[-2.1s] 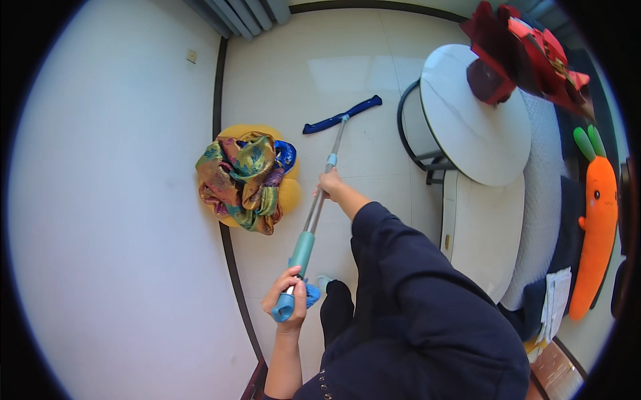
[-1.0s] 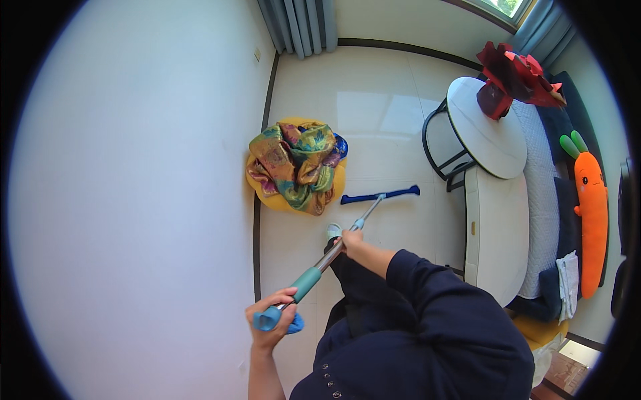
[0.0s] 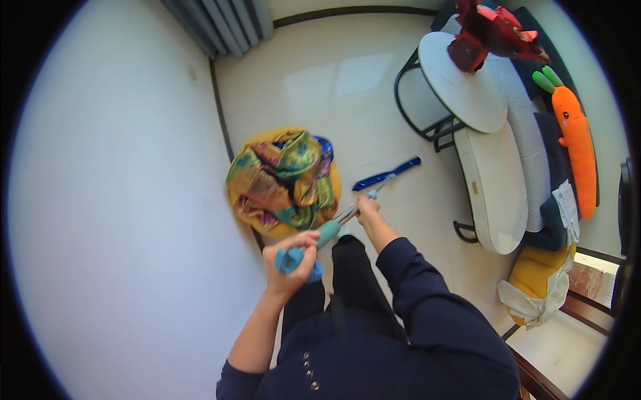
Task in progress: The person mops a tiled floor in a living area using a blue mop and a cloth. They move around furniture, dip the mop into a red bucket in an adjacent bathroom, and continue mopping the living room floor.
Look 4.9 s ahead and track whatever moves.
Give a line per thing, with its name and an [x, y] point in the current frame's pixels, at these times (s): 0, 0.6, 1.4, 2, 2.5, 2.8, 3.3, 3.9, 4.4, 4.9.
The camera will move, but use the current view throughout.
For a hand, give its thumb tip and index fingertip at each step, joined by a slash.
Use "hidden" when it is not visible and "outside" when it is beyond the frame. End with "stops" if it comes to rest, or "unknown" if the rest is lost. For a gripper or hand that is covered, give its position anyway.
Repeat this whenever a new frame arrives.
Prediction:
blue mop with metal and teal handle: [351, 213] [357, 229] [398, 273] [424, 299] [423, 286] [421, 282] [420, 301] [394, 312] [405, 313] [421, 341]
blue cleaning cloth: [314, 271] [309, 277] [378, 320] [397, 335] [407, 339] [406, 346] [403, 356] [377, 360] [394, 376] [410, 388]
left hand: [312, 246]/[312, 243] [327, 252]/[326, 245] [396, 299]/[393, 294] [433, 344]/[430, 337] [429, 330]/[430, 322] [432, 323]/[430, 315] [425, 344]/[421, 339] [377, 372]/[379, 367] [388, 375]/[391, 373] [407, 385]/[409, 385]
right hand: [358, 198]/[361, 198] [365, 217]/[365, 224] [398, 254]/[397, 258] [421, 270]/[419, 271] [418, 258]/[417, 261] [416, 254]/[416, 256] [413, 273]/[413, 276] [392, 276]/[389, 275] [388, 288]/[386, 288] [413, 312]/[412, 312]

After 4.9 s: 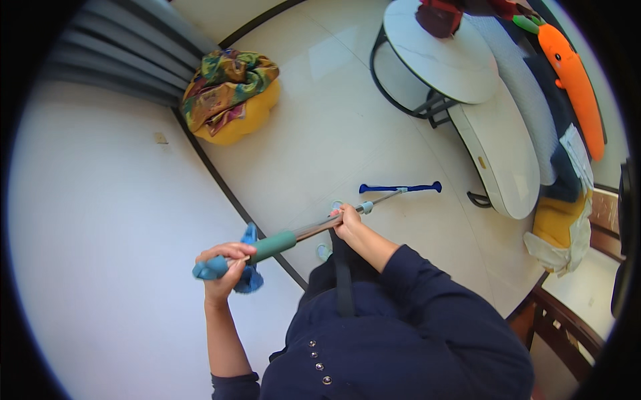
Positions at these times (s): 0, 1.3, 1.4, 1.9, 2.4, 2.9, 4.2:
blue mop with metal and teal handle: [325, 224] [239, 245] [253, 259] [345, 355] [344, 358] [309, 325] [357, 359]
blue cleaning cloth: [248, 275] [254, 326] [274, 335] outside outside [359, 387] outside
left hand: [241, 259]/[240, 259] [247, 323]/[244, 324] [267, 337]/[265, 338] outside outside outside/[337, 399] outside
right hand: [340, 205]/[339, 207] [245, 228]/[247, 227] [258, 242]/[259, 241] [341, 331]/[341, 336] [337, 343]/[337, 340] [300, 313]/[306, 309] [341, 334]/[342, 335]

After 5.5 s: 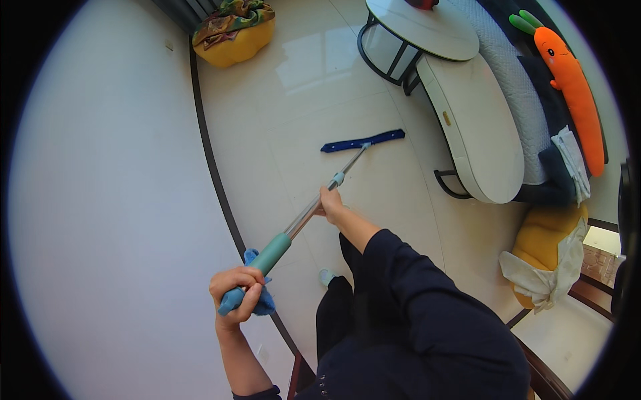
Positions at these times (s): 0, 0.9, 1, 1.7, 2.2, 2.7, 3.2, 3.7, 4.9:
blue mop with metal and teal handle: [317, 204] [343, 243] [350, 235] [361, 185] [305, 289] [313, 395] [291, 387] [291, 367] [344, 203]
blue cleaning cloth: [261, 295] [304, 362] [313, 354] [353, 284] [294, 369] outside outside outside [363, 286]
left hand: [256, 286]/[252, 290] [288, 367]/[281, 363] [298, 357]/[292, 353] [355, 268]/[344, 274] [335, 377]/[322, 379] outside outside outside [344, 288]/[343, 294]
right hand: [321, 187]/[317, 194] [327, 218]/[328, 220] [334, 211]/[336, 213] [353, 165]/[357, 169] [301, 260]/[301, 262] [310, 357]/[310, 357] [283, 355]/[285, 353] [282, 339]/[282, 335] [330, 183]/[333, 175]

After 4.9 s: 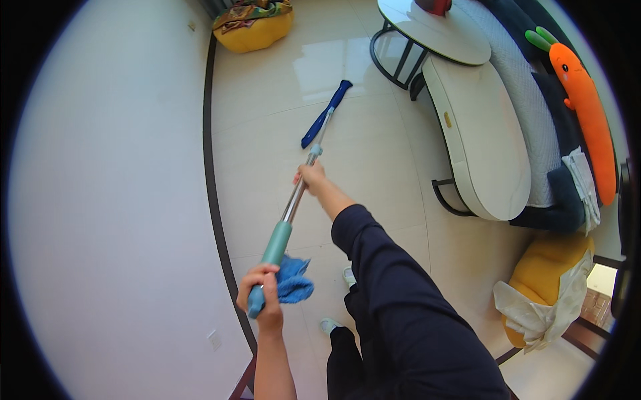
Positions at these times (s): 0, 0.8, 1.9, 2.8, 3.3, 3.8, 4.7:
blue mop with metal and teal handle: [299, 188] [310, 292] [360, 345] [281, 301] outside outside outside
blue cleaning cloth: [293, 281] [255, 383] outside [281, 399] outside outside outside
left hand: [268, 278]/[266, 284] [262, 388]/[254, 392] outside [272, 390]/[268, 395] outside outside outside
right hand: [298, 171]/[304, 163] [320, 251]/[317, 253] [371, 292]/[376, 301] [285, 260]/[288, 261] [282, 374]/[283, 373] outside outside

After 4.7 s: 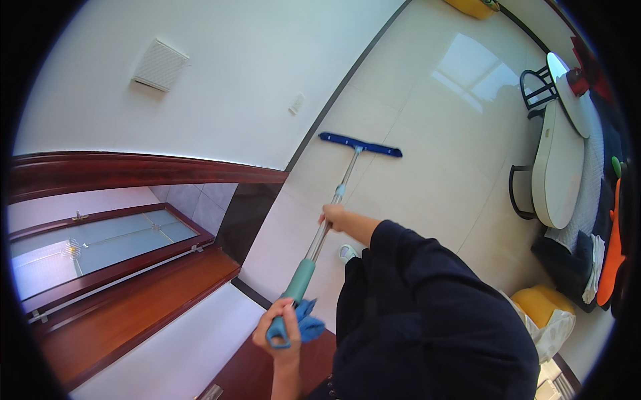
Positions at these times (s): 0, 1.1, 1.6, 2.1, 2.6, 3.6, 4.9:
blue mop with metal and teal handle: [324, 226] [331, 188] [430, 203] [306, 256] [254, 280] [410, 321] [181, 280]
blue cleaning cloth: [307, 322] [323, 280] [400, 256] [223, 315] [175, 336] [373, 348] [145, 313]
left hand: [286, 307]/[283, 311] [291, 260]/[293, 261] [396, 235]/[393, 239] [226, 306]/[223, 305] [162, 330]/[161, 326] [372, 354]/[371, 356] [163, 335]/[163, 337]
right hand: [324, 210]/[320, 214] [321, 176]/[322, 181] [422, 190]/[419, 193] [315, 231]/[313, 231] [260, 248]/[258, 250] [413, 296]/[411, 294] [190, 248]/[195, 251]

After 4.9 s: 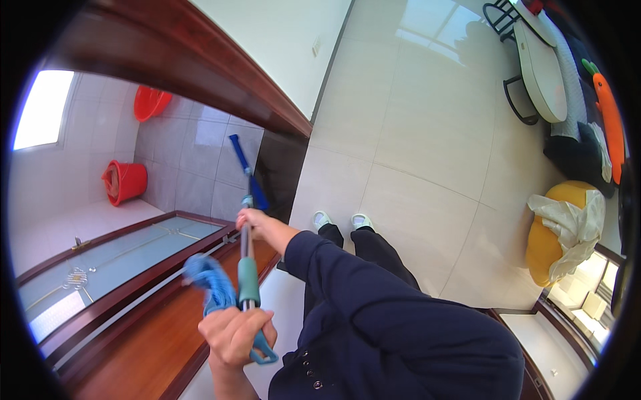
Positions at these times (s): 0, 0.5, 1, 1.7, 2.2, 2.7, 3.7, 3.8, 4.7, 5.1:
blue mop with metal and teal handle: [246, 235] [291, 251] [462, 238] [489, 236] [472, 241] [337, 239] [182, 235] [194, 238] [412, 291] [486, 271]
blue cleaning cloth: [211, 281] [247, 382] [447, 269] [482, 245] [472, 257] [305, 321] [140, 325] [162, 333] [501, 334] [575, 284]
left hand: [255, 316]/[260, 314] [206, 387]/[199, 379] [449, 280]/[460, 277] [488, 261]/[494, 260] [475, 280]/[485, 279] [310, 317]/[314, 317] [157, 334]/[143, 338] [197, 345]/[184, 354] [497, 343]/[494, 359] [565, 295]/[555, 312]
right hand: [235, 212]/[243, 213] [278, 228]/[290, 225] [452, 219]/[451, 219] [485, 224]/[482, 223] [462, 224]/[458, 224] [337, 209]/[333, 210] [205, 208]/[209, 208] [213, 214]/[219, 214] [383, 271]/[384, 265] [466, 264]/[467, 261]

